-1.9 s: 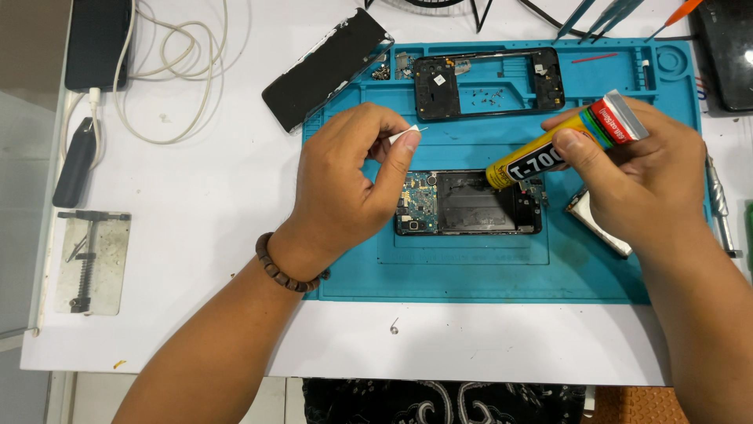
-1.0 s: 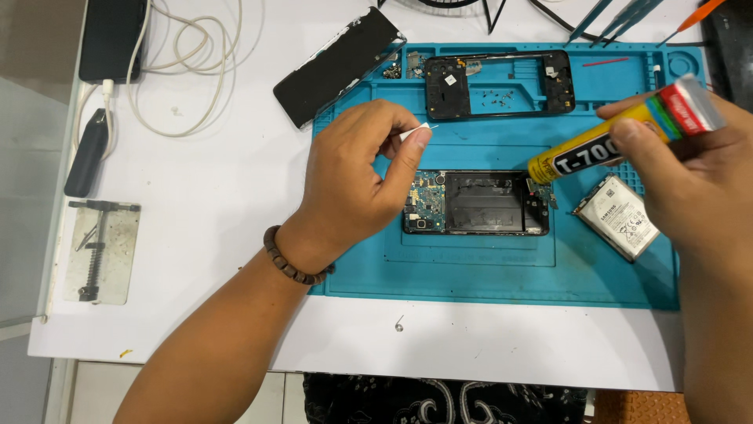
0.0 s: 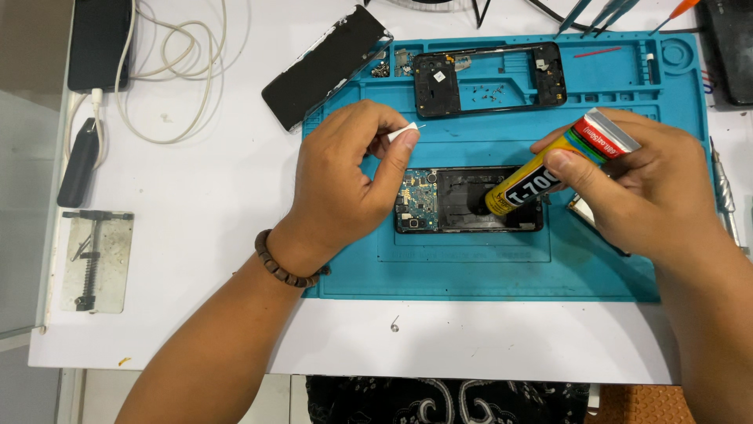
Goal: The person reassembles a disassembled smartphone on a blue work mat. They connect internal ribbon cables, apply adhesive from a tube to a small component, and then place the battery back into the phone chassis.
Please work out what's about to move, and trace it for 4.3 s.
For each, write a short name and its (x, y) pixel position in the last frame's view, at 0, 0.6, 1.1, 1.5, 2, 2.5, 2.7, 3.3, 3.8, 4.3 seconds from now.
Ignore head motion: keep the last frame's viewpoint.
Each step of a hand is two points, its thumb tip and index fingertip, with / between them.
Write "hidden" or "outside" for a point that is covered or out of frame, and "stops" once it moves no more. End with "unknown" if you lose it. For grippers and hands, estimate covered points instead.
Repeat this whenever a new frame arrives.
yellow T-7000 glue tube: (558, 167) (576, 162) (648, 105) (604, 130) (599, 140) (605, 139) (609, 166) (596, 171) (600, 170) (582, 184)
small white glue cap with pin: (402, 132) (406, 133) (422, 141) (461, 171) (467, 177) (465, 178) (467, 179) (471, 184) (479, 181) (460, 199)
left hand: (409, 134)/(403, 145) (413, 138)/(409, 141) (430, 148)/(426, 142) (457, 176)/(461, 182) (464, 183)/(464, 189) (464, 185)/(460, 188) (473, 196)/(471, 202) (497, 216)/(484, 128) (458, 179)/(464, 211) (501, 214)/(497, 150)
right hand: (552, 151)/(540, 150) (569, 145)/(562, 143) (697, 70)/(651, 82) (602, 132)/(573, 117) (606, 140)/(556, 132) (605, 143)/(569, 128) (577, 190)/(579, 145) (575, 198)/(577, 147) (575, 196)/(578, 145) (565, 223)/(563, 155)

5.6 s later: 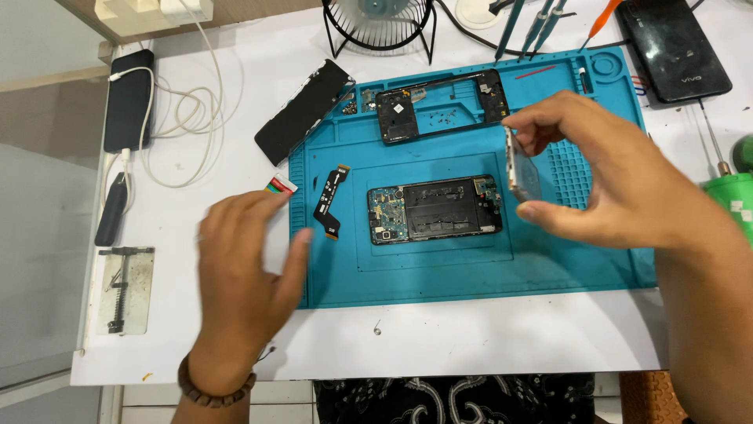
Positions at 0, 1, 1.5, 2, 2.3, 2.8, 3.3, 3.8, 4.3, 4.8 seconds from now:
yellow T-7000 glue tube: (273, 191) (245, 215) stops
white Samsung phone battery: (521, 168) (432, 209) (431, 210) (432, 209) (433, 209) (439, 213) (455, 172) (429, 183) (450, 217) (448, 218)
open phone chassis with circuit board: (434, 210) (434, 210) (434, 210) (434, 210) (434, 210) (414, 214) (431, 167) (406, 174) (429, 200) (427, 202)
left hand: (306, 229)/(287, 198) (377, 223)/(398, 175) (399, 244)/(409, 181) (408, 251)/(413, 200) (409, 248)/(413, 204) (411, 241)/(415, 193) (387, 191)/(323, 114) (407, 196)/(400, 164) (436, 219)/(437, 177) (436, 223)/(440, 186)
right hand: (522, 206)/(508, 128) (432, 238)/(415, 190) (431, 240)/(415, 190) (437, 243)/(421, 206) (441, 244)/(426, 210) (454, 253)/(434, 172) (454, 216)/(466, 132) (433, 225)/(449, 142) (459, 183)/(451, 143) (462, 178)/(443, 151)

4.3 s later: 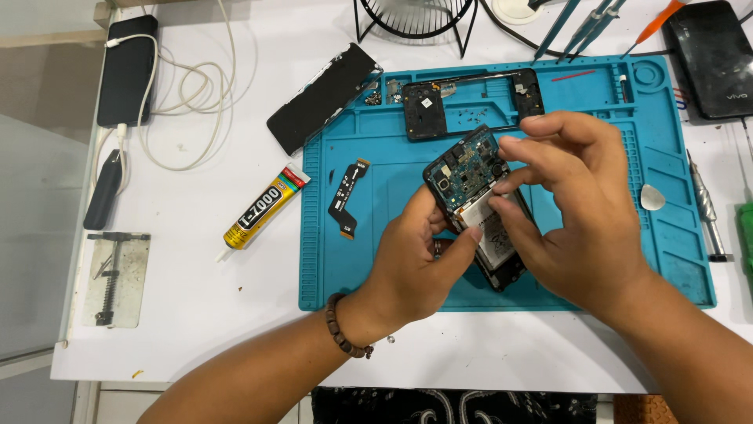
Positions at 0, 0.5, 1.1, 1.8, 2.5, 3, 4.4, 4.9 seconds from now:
white Samsung phone battery: (493, 227) (491, 228) (488, 216) (459, 203) (466, 215) (466, 219) (465, 231) (467, 229)
open phone chassis with circuit board: (485, 210) (484, 212) (478, 202) (453, 189) (461, 197) (463, 203) (463, 211) (464, 209)
left hand: (477, 228)/(478, 181) (476, 233)/(481, 191) (471, 225)/(470, 186) (434, 193)/(440, 160) (449, 200)/(449, 188) (452, 207)/(450, 193) (433, 200)/(407, 223) (438, 202)/(433, 212)
right hand: (505, 191)/(508, 148) (508, 185)/(497, 155) (530, 201)/(552, 157) (602, 129)/(597, 121) (489, 206)/(492, 215) (486, 215)/(512, 227) (485, 226)/(479, 220) (485, 226)/(481, 221)

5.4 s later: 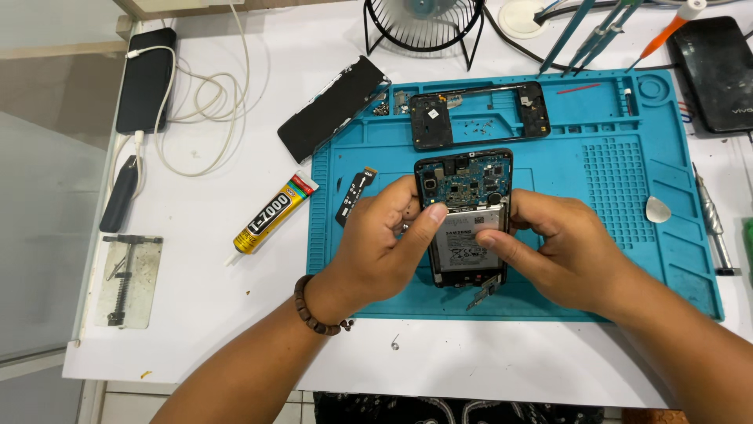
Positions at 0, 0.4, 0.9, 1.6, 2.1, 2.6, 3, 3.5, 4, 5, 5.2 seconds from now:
white Samsung phone battery: (468, 240) (465, 241) (469, 240) (471, 248) (484, 254) (483, 256) (481, 256) (480, 256) (482, 255) (486, 259) (485, 263)
open phone chassis with circuit board: (466, 219) (463, 222) (466, 219) (470, 228) (482, 236) (480, 237) (480, 237) (479, 237) (480, 236) (478, 240) (477, 244)
left hand: (439, 209)/(406, 233) (436, 207)/(402, 230) (440, 211)/(421, 229) (448, 211)/(420, 234) (460, 223)/(428, 242) (460, 220)/(442, 237) (458, 222)/(428, 241) (454, 219)/(433, 241) (458, 220)/(427, 242) (462, 223)/(454, 215) (463, 219)/(458, 211)
right hand: (486, 238)/(481, 229) (482, 240)/(481, 235) (485, 237)/(482, 232) (499, 217)/(498, 216) (499, 211)/(518, 226) (498, 214)/(510, 227) (500, 215)/(508, 226) (497, 214)/(499, 222) (499, 213)/(515, 226) (497, 213)/(502, 230) (495, 217)/(497, 231)

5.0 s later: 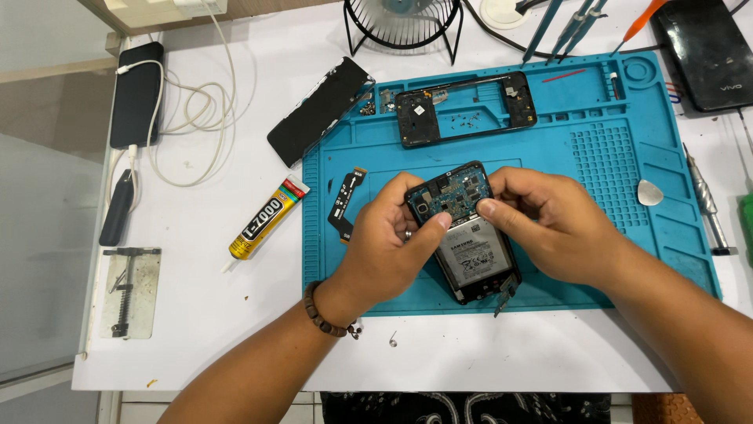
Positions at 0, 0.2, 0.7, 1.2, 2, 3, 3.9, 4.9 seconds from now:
white Samsung phone battery: (474, 252) (473, 256) (455, 198) (457, 184) (463, 272) (444, 248) (460, 213) (465, 204)
open phone chassis with circuit board: (466, 233) (465, 237) (439, 193) (446, 184) (456, 279) (442, 254) (462, 218) (470, 205)
left hand: (448, 217)/(440, 210) (447, 213)/(443, 206) (400, 180)/(391, 182) (400, 178)/(395, 167) (458, 217)/(459, 225) (429, 196)/(434, 208) (415, 189)/(417, 187) (423, 191)/(431, 187)
right hand: (483, 205)/(491, 222) (482, 209)/(485, 224) (503, 187)/(474, 158) (520, 167)/(505, 125) (475, 221)/(455, 197) (507, 153)/(511, 160) (473, 213)/(462, 163) (471, 244)/(462, 159)

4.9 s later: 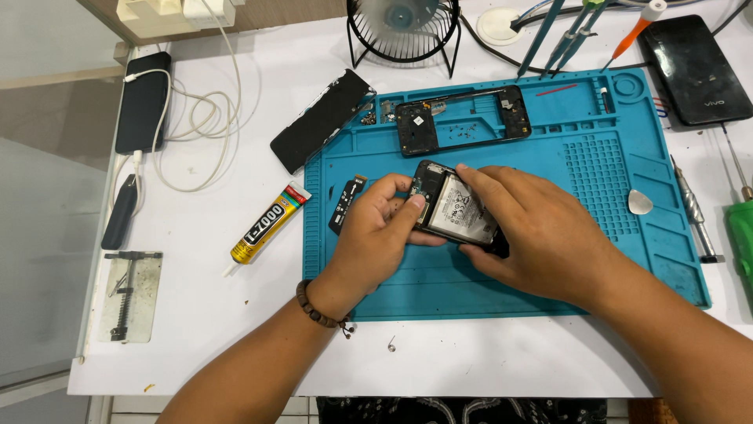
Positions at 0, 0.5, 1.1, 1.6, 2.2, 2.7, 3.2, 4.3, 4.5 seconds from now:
white Samsung phone battery: (464, 211) (463, 202) (461, 203) (464, 207) (469, 211) (456, 175) (469, 191) (459, 189) (459, 188)
open phone chassis with circuit board: (468, 212) (469, 205) (468, 205) (473, 208) (475, 209) (464, 161) (473, 178) (462, 177) (461, 177)
left hand: (423, 198)/(431, 195) (420, 194)/(431, 195) (420, 197)/(420, 207) (428, 213)/(438, 191) (434, 225)/(438, 188) (433, 223)/(415, 181) (457, 236)/(431, 155) (451, 238)/(434, 167) (451, 236)/(433, 165)
right hand: (469, 250)/(460, 168) (461, 243)/(435, 199) (470, 239)/(435, 213) (474, 232)/(439, 217) (486, 236)/(458, 178) (511, 173)/(512, 130) (474, 208)/(465, 176) (474, 237)/(466, 161) (472, 238)/(465, 159)

